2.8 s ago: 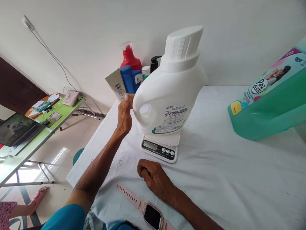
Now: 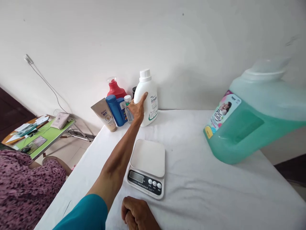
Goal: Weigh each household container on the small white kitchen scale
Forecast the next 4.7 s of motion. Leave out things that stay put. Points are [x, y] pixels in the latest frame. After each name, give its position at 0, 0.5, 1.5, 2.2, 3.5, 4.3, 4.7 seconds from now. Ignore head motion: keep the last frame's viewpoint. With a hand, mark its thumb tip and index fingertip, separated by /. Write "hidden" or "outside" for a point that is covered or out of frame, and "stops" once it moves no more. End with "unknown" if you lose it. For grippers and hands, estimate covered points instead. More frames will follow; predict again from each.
white laundry detergent jug: [148, 102] [141, 91] stops
translucent jug of green detergent: [251, 121] [251, 121] hidden [151, 125] [147, 132] stops
left hand: [146, 92]/[143, 98] [170, 98]/[150, 90] unknown
right hand: [128, 218]/[126, 221] [124, 216]/[124, 220] [120, 209]/[125, 221] [128, 216]/[124, 222] [125, 216]/[126, 228] [129, 227]/outside [131, 227]/outside

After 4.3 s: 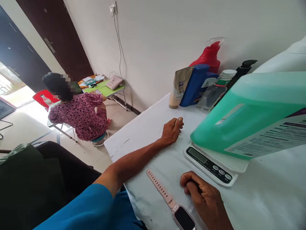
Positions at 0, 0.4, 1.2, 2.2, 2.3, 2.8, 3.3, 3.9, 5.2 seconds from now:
white laundry detergent jug: [284, 64] [284, 64] [284, 64] [284, 64] [284, 64] [284, 64] [284, 64] [284, 64] [277, 78]
translucent jug of green detergent: [256, 118] [256, 118] [256, 118] [260, 102] [237, 94] [199, 92] [206, 90] [202, 87] [202, 87]
left hand: [180, 116]/[182, 126] [182, 115]/[183, 126] [216, 102]/[211, 107] [251, 86]/[224, 101] [234, 80]/[211, 96] [198, 80]/[180, 96] [201, 80]/[187, 93] [175, 111]/[168, 110] [174, 106]/[168, 107]
right hand: [186, 181]/[183, 187] [189, 182]/[186, 187] [187, 182]/[185, 188] [188, 182]/[184, 188] [187, 182]/[184, 188] [187, 180]/[184, 187] [188, 179]/[186, 187] [258, 120]/[255, 118] [256, 87]/[264, 92]

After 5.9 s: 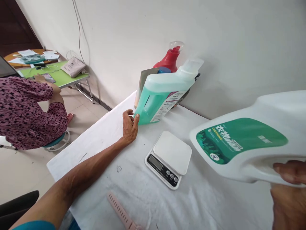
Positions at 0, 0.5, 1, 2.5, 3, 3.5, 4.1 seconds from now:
white laundry detergent jug: hidden hidden [219, 136] [225, 138] [225, 138] [225, 138] [250, 137]
left hand: [137, 114]/[133, 112] [137, 114]/[132, 112] [139, 115]/[132, 112] [149, 121]/[142, 132] stops

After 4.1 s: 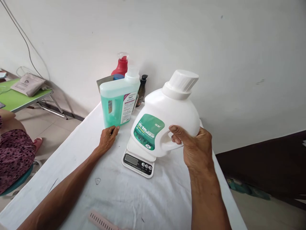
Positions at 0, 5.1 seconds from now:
white laundry detergent jug: [165, 120] [171, 104]
translucent jug of green detergent: [120, 100] [173, 119]
right hand: [167, 125]/[178, 134] [172, 129]/[183, 123]

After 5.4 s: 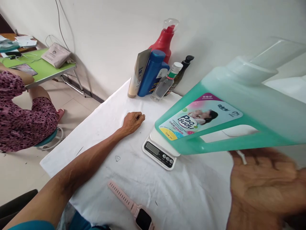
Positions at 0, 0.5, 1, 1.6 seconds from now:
right hand: outside/[260, 153] [199, 156]/[192, 165] [198, 156]/[190, 166] [217, 157]/[205, 161]

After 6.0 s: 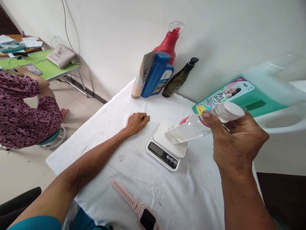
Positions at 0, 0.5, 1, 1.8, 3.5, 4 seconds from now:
small clear bottle with white cap: [196, 127] [196, 126] [196, 126] [196, 126] [251, 128] [255, 125]
right hand: [200, 113]/[213, 110] [241, 147]/[223, 147] [201, 155]/[200, 159] [191, 145]/[216, 140] [220, 124]/[254, 133] [187, 92]/[207, 86]

